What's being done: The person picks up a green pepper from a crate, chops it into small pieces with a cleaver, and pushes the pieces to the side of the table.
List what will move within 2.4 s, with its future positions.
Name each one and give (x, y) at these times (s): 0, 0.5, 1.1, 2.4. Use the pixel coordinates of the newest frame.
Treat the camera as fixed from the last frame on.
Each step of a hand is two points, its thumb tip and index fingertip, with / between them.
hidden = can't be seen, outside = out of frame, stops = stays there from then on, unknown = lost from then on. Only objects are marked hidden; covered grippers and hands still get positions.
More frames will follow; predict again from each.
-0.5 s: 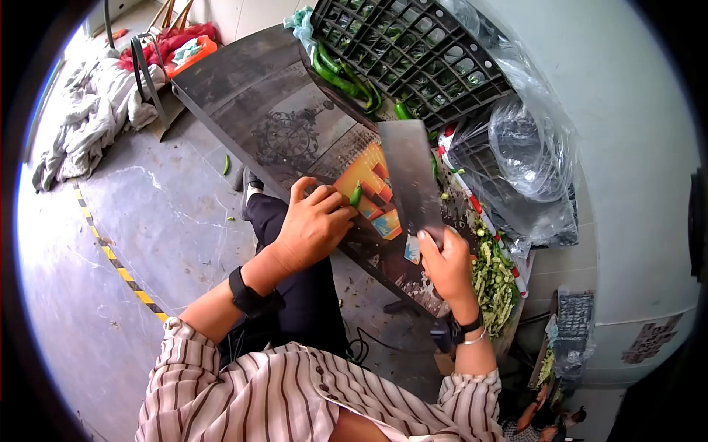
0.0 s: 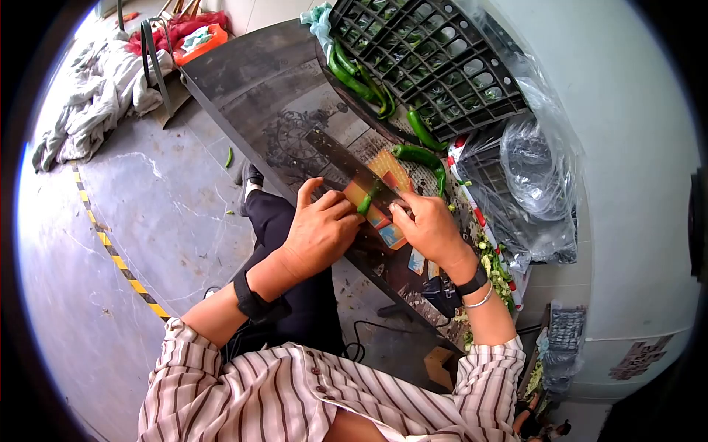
steel cleaver with reddish handle: (361, 176) (350, 177) (435, 176) (436, 242)
green pepper: (364, 206) (363, 207) (364, 208) (365, 226)
right hand: (393, 203)/(396, 205) (387, 200)/(392, 205) (431, 201)/(430, 211) (426, 278)/(423, 282)

